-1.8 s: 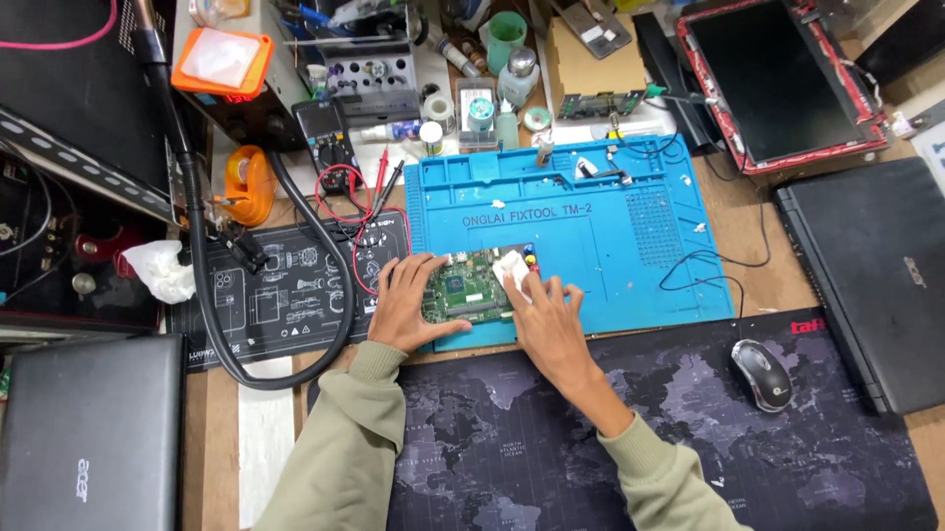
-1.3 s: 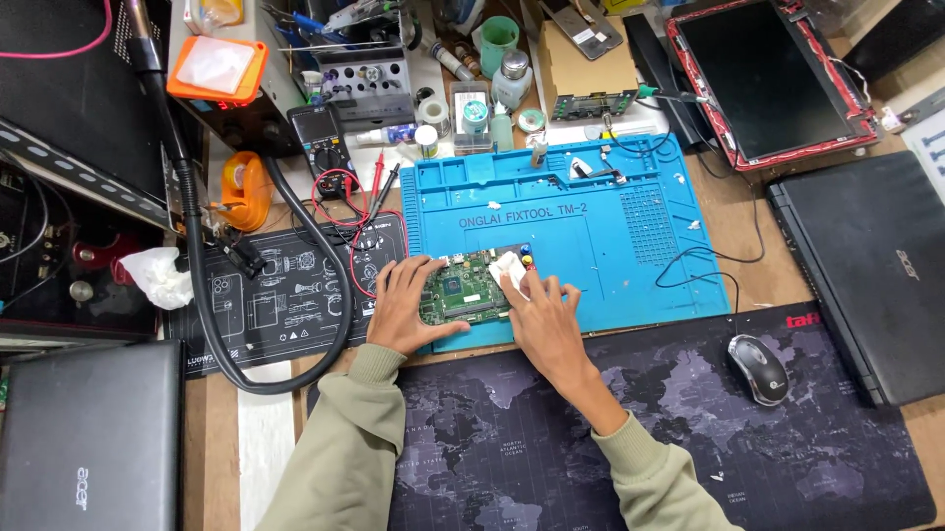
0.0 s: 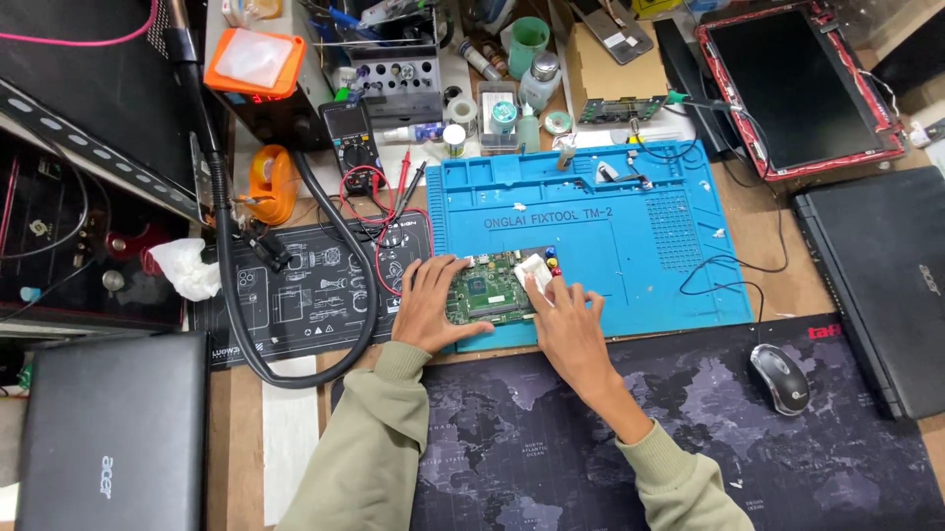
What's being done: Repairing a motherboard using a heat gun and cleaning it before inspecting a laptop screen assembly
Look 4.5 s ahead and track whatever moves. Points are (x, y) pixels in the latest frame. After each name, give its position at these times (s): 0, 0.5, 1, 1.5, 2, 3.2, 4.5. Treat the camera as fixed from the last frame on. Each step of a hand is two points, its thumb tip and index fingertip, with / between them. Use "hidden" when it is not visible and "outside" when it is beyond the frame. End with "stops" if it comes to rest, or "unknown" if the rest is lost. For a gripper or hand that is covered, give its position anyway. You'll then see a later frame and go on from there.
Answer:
folded white tissue: (533, 273) (532, 274) (542, 260) (530, 267) (534, 261) (612, 224) (612, 224)
right hand: (540, 317)/(527, 284) (545, 313)/(527, 282) (553, 297)/(535, 268) (540, 304)/(528, 278) (549, 286)/(535, 277) (581, 268)/(574, 265) (581, 244)/(576, 254)

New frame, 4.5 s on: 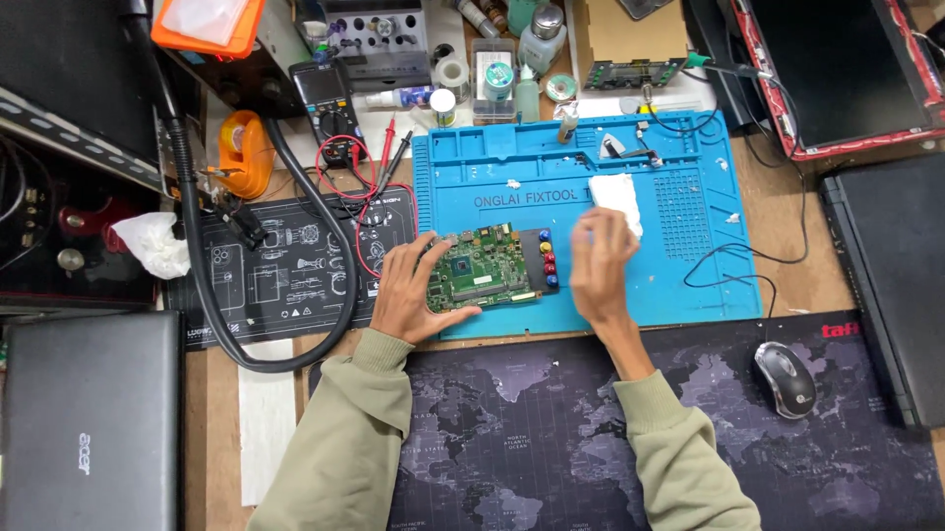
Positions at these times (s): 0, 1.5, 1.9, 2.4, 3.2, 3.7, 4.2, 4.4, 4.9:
green motherboard: (478, 268) (460, 260) (452, 256) (445, 251) (429, 249) (484, 286) (477, 309) stops
black board holder with colored knobs: (533, 261) (533, 261) (533, 261) (494, 286) (534, 297) (539, 317) (414, 340) (375, 357) (236, 329)
left hand: (478, 308)/(451, 241) (472, 299)/(431, 236) (466, 292)/(419, 232) (462, 288)/(409, 229) (452, 275)/(395, 231) (502, 329)/(471, 247) (468, 346)/(429, 273) (436, 355)/(388, 290) (315, 326)/(250, 302)
right hand: (576, 231)/(571, 240) (580, 228)/(595, 242) (544, 265)/(550, 225) (513, 308)/(524, 228) (587, 258)/(586, 253) (590, 255)/(587, 261) (436, 263)/(449, 274) (394, 276)/(408, 285) (351, 296)/(337, 287)

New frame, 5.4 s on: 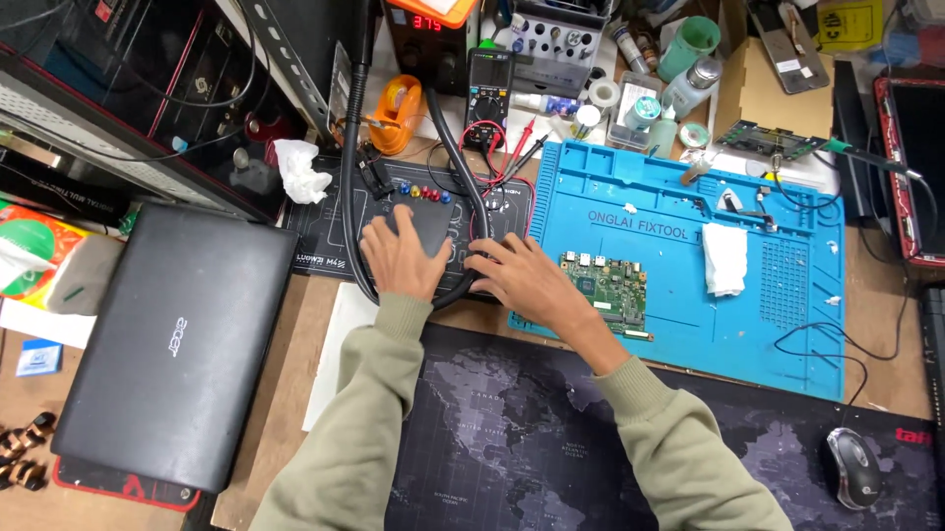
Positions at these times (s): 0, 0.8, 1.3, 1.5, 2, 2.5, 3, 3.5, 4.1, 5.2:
green motherboard: (604, 294) (604, 294) (623, 297) (619, 297) (567, 244) (434, 219) (409, 215) (420, 211) (418, 233) (418, 233)
black board holder with colored knobs: (418, 227) (430, 183) stops
left hand: (446, 246)/(409, 221) (542, 266)/(533, 237) (589, 354)/(616, 267) (588, 339)/(610, 270) (552, 285)/(533, 223) (459, 244)/(407, 223) (435, 242)/(389, 222) (453, 231)/(400, 214) (425, 272)/(400, 253) (549, 268)/(532, 246)
right hand: (471, 287)/(476, 269) (585, 308)/(565, 293) (699, 274)/(686, 268) (703, 274)/(688, 267) (698, 275)/(684, 271) (689, 277)/(677, 273) (686, 276)/(674, 272) (684, 276)/(671, 272) (680, 277)/(670, 274) (706, 281)/(712, 271)

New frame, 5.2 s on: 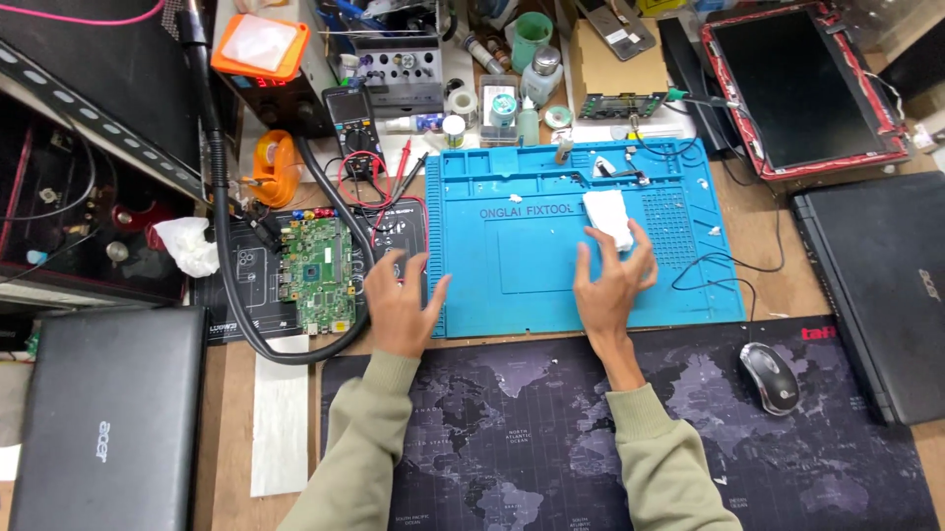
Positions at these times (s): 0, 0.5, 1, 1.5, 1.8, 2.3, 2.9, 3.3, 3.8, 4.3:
folded white tissue: (608, 218) (605, 212) (607, 131) (601, 141) stops
left hand: (446, 274)/(424, 258) (453, 235)/(445, 229) (454, 235)/(441, 224) (453, 235)/(443, 225) (476, 242)/(473, 234) (591, 272)/(590, 248) (627, 267)/(611, 233) (625, 268)/(609, 236) (624, 270)/(617, 228) (585, 264)/(577, 231)
right hand: (584, 247)/(586, 237) (584, 250)/(589, 234) (594, 176)/(594, 159) (605, 224)/(597, 212) (617, 223)/(615, 222) (827, 186)/(823, 186) (776, 159)/(805, 183) (784, 167)/(818, 186) (854, 162)/(855, 172) (866, 206)/(873, 215)

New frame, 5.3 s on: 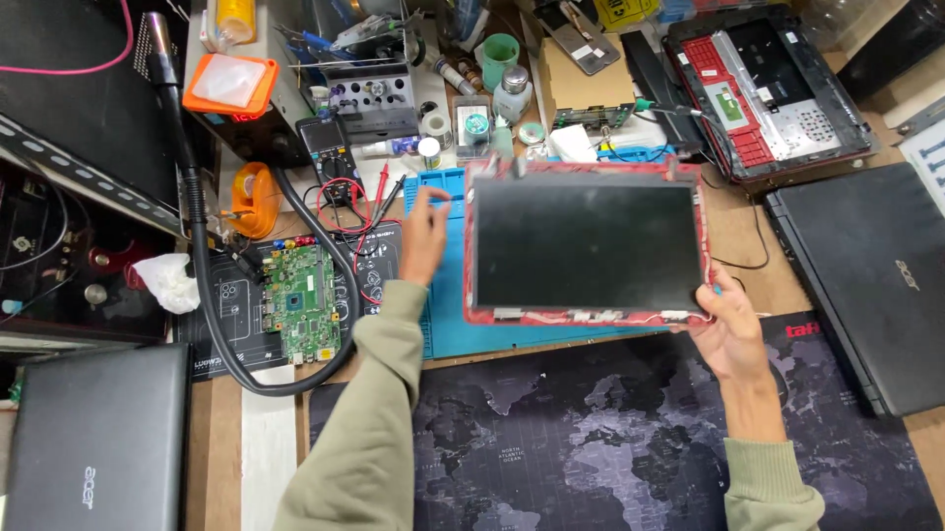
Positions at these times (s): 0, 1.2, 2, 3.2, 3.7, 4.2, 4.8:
red-framed laptop screen assembly: (585, 245) (501, 312) stops
purple precision screwdriver: hidden hidden hidden (307, 92) (313, 99) (339, 109) (517, 202)
left hand: (444, 206)/(449, 199) (404, 251)/(400, 227) (404, 253)/(397, 235) (412, 259)/(409, 235) stops
right hand: (699, 290)/(690, 259) (587, 324)/(599, 296) (608, 321)/(607, 305) (407, 196)/(373, 174) (352, 156)/(309, 115) (343, 148)/(323, 109) (517, 221)/(516, 181)

